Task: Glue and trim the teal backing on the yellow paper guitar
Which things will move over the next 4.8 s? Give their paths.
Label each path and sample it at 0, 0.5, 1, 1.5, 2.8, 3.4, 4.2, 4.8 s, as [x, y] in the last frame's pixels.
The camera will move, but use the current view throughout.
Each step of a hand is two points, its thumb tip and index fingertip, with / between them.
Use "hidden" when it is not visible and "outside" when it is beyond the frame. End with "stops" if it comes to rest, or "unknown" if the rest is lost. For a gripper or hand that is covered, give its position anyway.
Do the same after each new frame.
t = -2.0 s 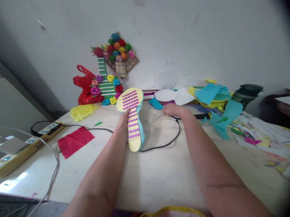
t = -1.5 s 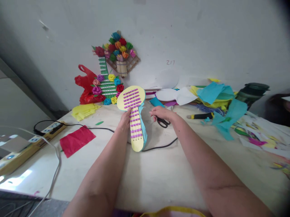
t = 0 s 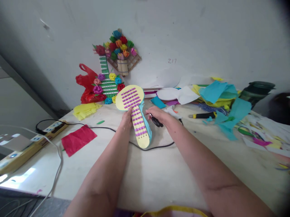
black-handled scissors: [154, 119] [153, 119] [152, 121] [152, 121] [152, 121] [152, 124] [153, 125] [154, 126]

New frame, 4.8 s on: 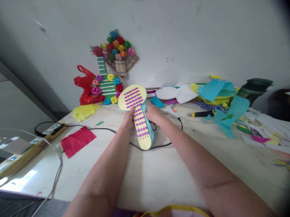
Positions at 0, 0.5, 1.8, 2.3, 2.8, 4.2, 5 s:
yellow paper guitar with teal backing: [137, 111] [137, 111] [134, 112] [132, 111] [133, 106] [158, 99] [161, 103]
black-handled scissors: [153, 125] [151, 127] [154, 112] [152, 117] [152, 118] stops
left hand: [135, 107]/[136, 107] [135, 107]/[136, 106] [130, 107]/[134, 106] [127, 107]/[129, 105] [125, 101]/[134, 102] [139, 111]/[142, 111] [133, 110]/[137, 109]
right hand: [145, 112]/[145, 112] [141, 114]/[144, 114] [146, 114]/[152, 114] [138, 118]/[145, 118] [138, 118]/[141, 116] [150, 106]/[151, 105] [145, 114]/[145, 113]

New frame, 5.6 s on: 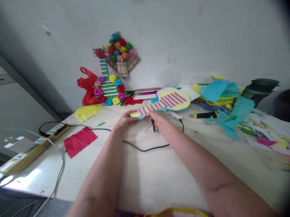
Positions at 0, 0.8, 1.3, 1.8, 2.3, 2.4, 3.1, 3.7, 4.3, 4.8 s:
black-handled scissors: [153, 122] [152, 122] [152, 120] [152, 118] [142, 118] [142, 117] [163, 113] stops
left hand: [137, 119]/[137, 110] [137, 117]/[137, 114] [136, 117]/[136, 114] [135, 116]/[135, 112] [132, 116]/[133, 111] stops
right hand: [146, 115]/[146, 114] [146, 114]/[145, 114] [145, 112]/[145, 114] [144, 107]/[142, 112] [142, 119]/[140, 118] [143, 120]/[142, 118] [143, 117]/[142, 115] [142, 116]/[142, 115] [142, 116]/[142, 115] [142, 116]/[143, 118]

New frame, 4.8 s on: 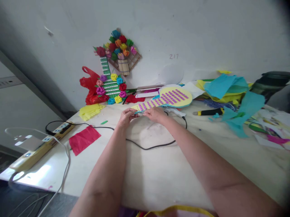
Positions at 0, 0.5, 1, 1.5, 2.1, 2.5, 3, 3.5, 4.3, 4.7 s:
right hand: [144, 114]/[146, 116] [144, 114]/[144, 113] [146, 113]/[145, 113] [142, 114]/[142, 107] [142, 116]/[142, 113] [145, 114]/[147, 113] stops

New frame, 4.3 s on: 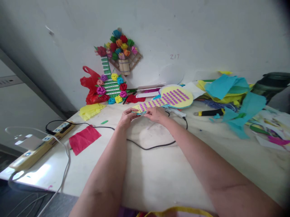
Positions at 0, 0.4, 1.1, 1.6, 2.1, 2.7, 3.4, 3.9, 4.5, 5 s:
right hand: [145, 115]/[147, 114] [145, 115]/[147, 114] [145, 113]/[148, 114] [146, 114]/[148, 116] [146, 115]/[149, 118] [146, 115]/[149, 118] [147, 115]/[149, 116] [147, 115]/[150, 117] [151, 118]/[152, 119] [147, 116]/[150, 116]

